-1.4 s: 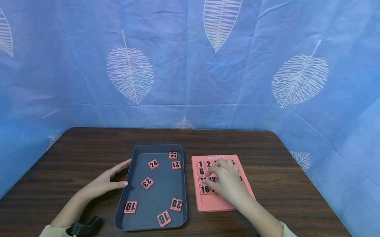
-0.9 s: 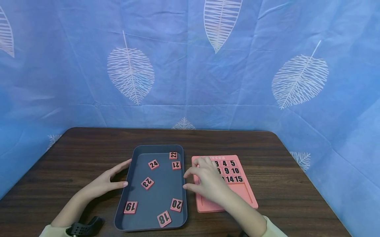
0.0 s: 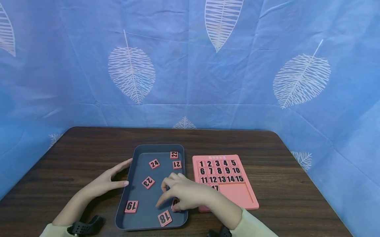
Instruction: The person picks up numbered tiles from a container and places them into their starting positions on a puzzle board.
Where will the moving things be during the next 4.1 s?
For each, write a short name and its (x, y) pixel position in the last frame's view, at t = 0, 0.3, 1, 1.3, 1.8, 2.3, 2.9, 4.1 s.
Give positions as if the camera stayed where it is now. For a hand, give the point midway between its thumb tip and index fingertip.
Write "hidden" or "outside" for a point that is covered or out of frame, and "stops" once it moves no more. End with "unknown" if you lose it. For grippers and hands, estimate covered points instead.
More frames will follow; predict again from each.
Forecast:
pink number 18 tile: (165, 218) (165, 218) (165, 219) (162, 216) (173, 200) (195, 187) (218, 185) (224, 189)
right hand: (168, 209) (167, 214) (167, 219) (167, 215) (180, 204) (201, 193) (223, 190) (231, 193)

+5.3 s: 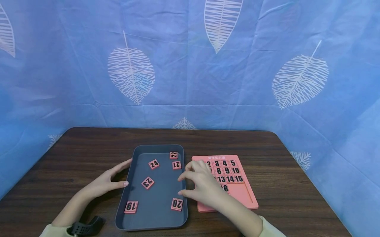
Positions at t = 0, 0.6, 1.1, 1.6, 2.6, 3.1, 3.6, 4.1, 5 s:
pink number 19 tile: (131, 207) (131, 207) (131, 207) (130, 208) (136, 209) (138, 209) (154, 193) (181, 182) (231, 182)
right hand: (182, 189) (149, 205) (139, 208) (137, 209) (142, 211) (145, 211) (161, 196) (188, 186) (236, 187)

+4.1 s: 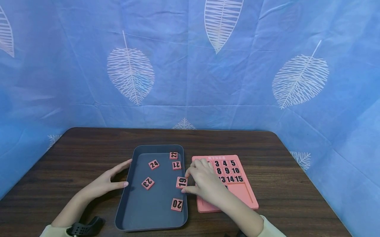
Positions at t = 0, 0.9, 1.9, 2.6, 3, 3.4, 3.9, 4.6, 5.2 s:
pink number 19 tile: (182, 182) (231, 183) (235, 189) (233, 188) hidden hidden hidden (234, 187) (234, 187)
right hand: (188, 186) (236, 187) (241, 195) (237, 189) (221, 180) (206, 174) (188, 173) (175, 172) (172, 169)

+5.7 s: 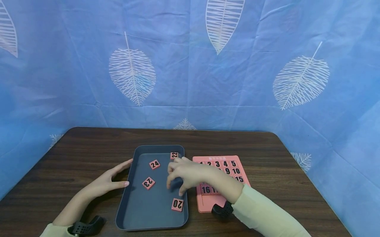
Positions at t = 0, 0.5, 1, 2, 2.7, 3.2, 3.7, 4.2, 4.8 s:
pink number 20 tile: (178, 205) (178, 205) (178, 205) (168, 202) (172, 191) (194, 185) (220, 181) (238, 182) (244, 187)
right hand: (178, 193) (181, 201) (181, 204) (175, 201) (181, 194) (202, 190) (227, 188) (244, 188) (250, 193)

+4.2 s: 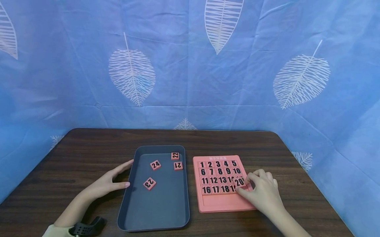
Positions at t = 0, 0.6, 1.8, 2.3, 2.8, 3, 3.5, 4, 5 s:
right hand: (246, 188) (251, 193) (230, 181) (203, 168) (186, 160) (183, 159) (180, 161) (181, 163) (178, 167)

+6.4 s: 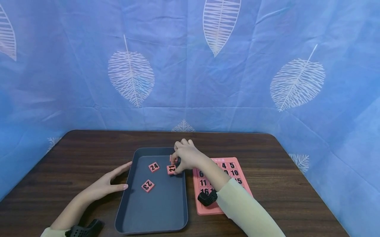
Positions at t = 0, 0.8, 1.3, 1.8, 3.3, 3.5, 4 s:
pink number 21 tile: (172, 169) (181, 169) (193, 177) (204, 185) (206, 201) stops
right hand: (178, 170) (188, 174) (199, 182) (210, 192) (212, 208) (213, 206) (201, 182)

